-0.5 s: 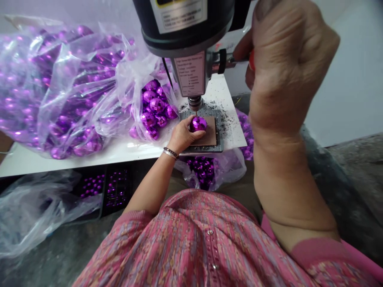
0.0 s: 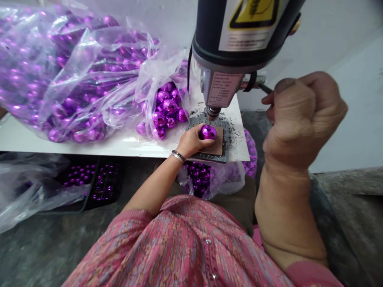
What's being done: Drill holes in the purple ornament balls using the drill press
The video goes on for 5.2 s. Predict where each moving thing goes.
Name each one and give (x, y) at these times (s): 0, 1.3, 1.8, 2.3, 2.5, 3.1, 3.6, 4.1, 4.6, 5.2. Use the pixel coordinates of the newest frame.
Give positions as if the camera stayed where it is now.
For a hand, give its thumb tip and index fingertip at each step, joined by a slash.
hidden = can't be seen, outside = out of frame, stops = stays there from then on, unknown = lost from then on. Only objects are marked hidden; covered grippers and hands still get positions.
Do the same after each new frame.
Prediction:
shiny purple ornament ball: (208, 133) (210, 135) (205, 161) hidden hidden hidden hidden hidden hidden hidden
shiny purple ornament ball: (181, 116) (181, 116) (181, 116) (183, 114) (182, 116) (198, 134) (193, 132) (202, 131) (207, 133) (209, 133)
drill press lever with red knob: (278, 99) (260, 127) (304, 80) (300, 84) (297, 85) (297, 85) (296, 87) (293, 87) (290, 93) (275, 109)
left hand: (212, 142)/(209, 129) (214, 141)/(209, 129) (207, 176)/(209, 154) (180, 118)/(184, 109) (182, 122)/(182, 110) (201, 133)/(199, 131) (195, 128)/(193, 130) (207, 137)/(203, 128) (211, 142)/(209, 127) (213, 142)/(209, 127)
right hand: (283, 85)/(271, 106) (273, 108)/(254, 121) (342, 31)/(284, 70) (334, 32)/(285, 85) (348, 29)/(280, 86) (346, 36)/(275, 81) (339, 32)/(279, 83) (312, 45)/(300, 86) (319, 49)/(289, 89) (285, 94)/(267, 113)

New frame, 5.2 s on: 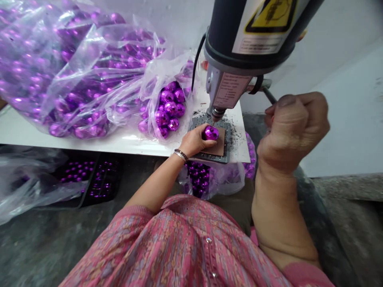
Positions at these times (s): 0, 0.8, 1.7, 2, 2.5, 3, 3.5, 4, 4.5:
shiny purple ornament ball: (211, 134) (211, 134) (205, 161) hidden hidden hidden hidden hidden hidden
shiny purple ornament ball: (171, 108) (171, 108) (171, 108) (169, 107) (182, 109) (194, 129) (203, 130) (206, 131) (211, 133)
drill press lever with red knob: (280, 112) (271, 120) (311, 84) (306, 87) (305, 89) (303, 91) (301, 91) (298, 93) (295, 95)
left hand: (215, 143)/(211, 128) (215, 143)/(212, 129) (208, 175)/(208, 151) (172, 110)/(172, 102) (184, 117)/(182, 97) (200, 138)/(195, 122) (208, 137)/(205, 129) (209, 138)/(208, 128) (212, 143)/(210, 130)
right hand: (291, 97)/(271, 115) (277, 113)/(260, 119) (357, 31)/(289, 81) (348, 38)/(285, 80) (364, 32)/(286, 90) (358, 36)/(283, 92) (350, 39)/(282, 82) (336, 44)/(296, 91) (315, 51)/(294, 93)

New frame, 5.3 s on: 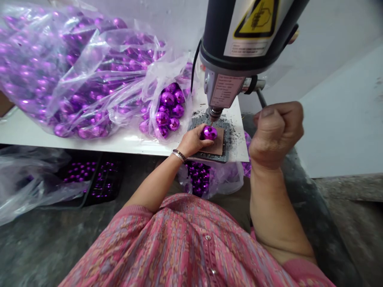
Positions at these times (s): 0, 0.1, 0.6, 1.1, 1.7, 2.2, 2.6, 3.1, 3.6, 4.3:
shiny purple ornament ball: (174, 124) (174, 124) (174, 124) (174, 124) (176, 122) (182, 126) (193, 133) (201, 131) (206, 132) (209, 133)
drill press lever with red knob: (266, 115) (264, 118) (287, 97) (295, 86) (293, 90) (290, 93) (287, 97) (286, 96) (285, 98) (271, 108)
left hand: (211, 142)/(208, 127) (211, 142)/(208, 127) (211, 144)/(208, 129) (198, 157)/(199, 141) (179, 127)/(180, 119) (185, 130)/(183, 119) (190, 127)/(194, 122) (206, 133)/(204, 126) (209, 139)/(206, 125) (212, 142)/(209, 128)
right hand: (270, 110)/(257, 119) (270, 111)/(256, 118) (319, 65)/(274, 99) (332, 42)/(286, 84) (335, 44)/(290, 92) (325, 46)/(282, 90) (320, 61)/(278, 93) (315, 55)/(288, 95) (302, 63)/(285, 94) (273, 99)/(265, 113)

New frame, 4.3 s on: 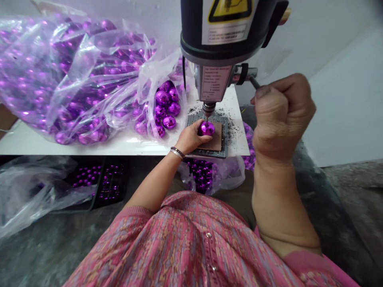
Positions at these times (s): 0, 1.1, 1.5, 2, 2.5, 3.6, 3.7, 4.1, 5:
shiny purple ornament ball: (206, 129) (206, 130) (205, 149) hidden hidden hidden hidden hidden hidden
shiny purple ornament ball: (169, 122) (169, 122) (169, 122) (169, 122) (180, 120) (201, 128) (204, 128) stops
drill press lever with red knob: (263, 97) (273, 93) (291, 66) (287, 72) (286, 72) (280, 78) (280, 78) (273, 89) (261, 108)
left hand: (210, 138)/(207, 124) (211, 138)/(207, 124) (205, 161)/(208, 139) (171, 125)/(171, 116) (180, 125)/(181, 112) (205, 136)/(204, 123) (207, 136)/(205, 122) (210, 137)/(208, 127) (210, 138)/(208, 124)
right hand: (264, 87)/(258, 104) (299, 55)/(260, 93) outside/(273, 65) (324, 8)/(278, 71) (330, 5)/(278, 73) (303, 29)/(281, 75) (300, 32)/(281, 75) (285, 53)/(273, 84) (263, 102)/(249, 110)

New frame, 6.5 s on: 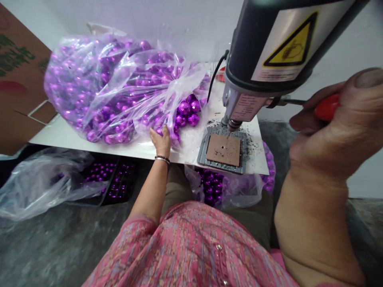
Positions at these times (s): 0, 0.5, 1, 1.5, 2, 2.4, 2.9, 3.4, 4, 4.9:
shiny purple ornament ball: hidden (182, 138) (183, 139) (193, 143) (206, 140) (217, 138) (221, 142) (224, 142) (225, 142) (220, 165)
drill press lever with red knob: (327, 108) (325, 111) (322, 115) (318, 116) (315, 117) (317, 115) (317, 116) (301, 119) (292, 129) (330, 102)
left hand: (164, 125)/(150, 123) (169, 133)/(160, 124) (186, 141)/(181, 132) (188, 136)/(192, 130) (214, 145)/(210, 136) (224, 143)/(221, 136) (225, 151)/(224, 134) (227, 151)/(226, 136) (228, 151)/(226, 137) (224, 178)/(224, 158)
right hand: (370, 69)/(319, 95) (363, 78)/(313, 103) (360, 84)/(309, 107) unknown

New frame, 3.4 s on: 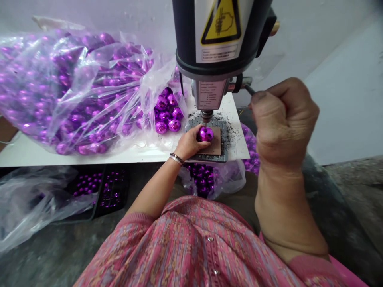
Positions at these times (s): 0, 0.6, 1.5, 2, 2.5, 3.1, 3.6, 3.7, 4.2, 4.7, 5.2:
shiny purple ornament ball: (205, 135) (206, 135) (204, 158) hidden hidden hidden hidden hidden hidden hidden hidden
shiny purple ornament ball: (161, 127) (161, 127) (161, 127) (162, 127) (168, 131) (188, 132) (200, 132) (201, 132) (205, 135) stops
drill press lever with red knob: (259, 102) (254, 113) (279, 81) (277, 89) (274, 93) (271, 96) (269, 99) (269, 100) (266, 105) (257, 111) (248, 124)
left hand: (209, 143)/(206, 128) (210, 143)/(207, 129) (208, 170)/(206, 150) (165, 132)/(162, 119) (174, 131)/(172, 129) (191, 132)/(189, 124) (204, 137)/(198, 124) (205, 138)/(199, 123) (208, 143)/(206, 125) stops
right hand: (260, 89)/(257, 111) (258, 103)/(250, 120) (311, 16)/(268, 76) (308, 30)/(263, 85) (305, 44)/(261, 91) (307, 46)/(261, 93) (290, 53)/(273, 97) (288, 54)/(272, 97) (285, 66)/(263, 102) (257, 101)/(252, 117) (253, 115)/(244, 123)

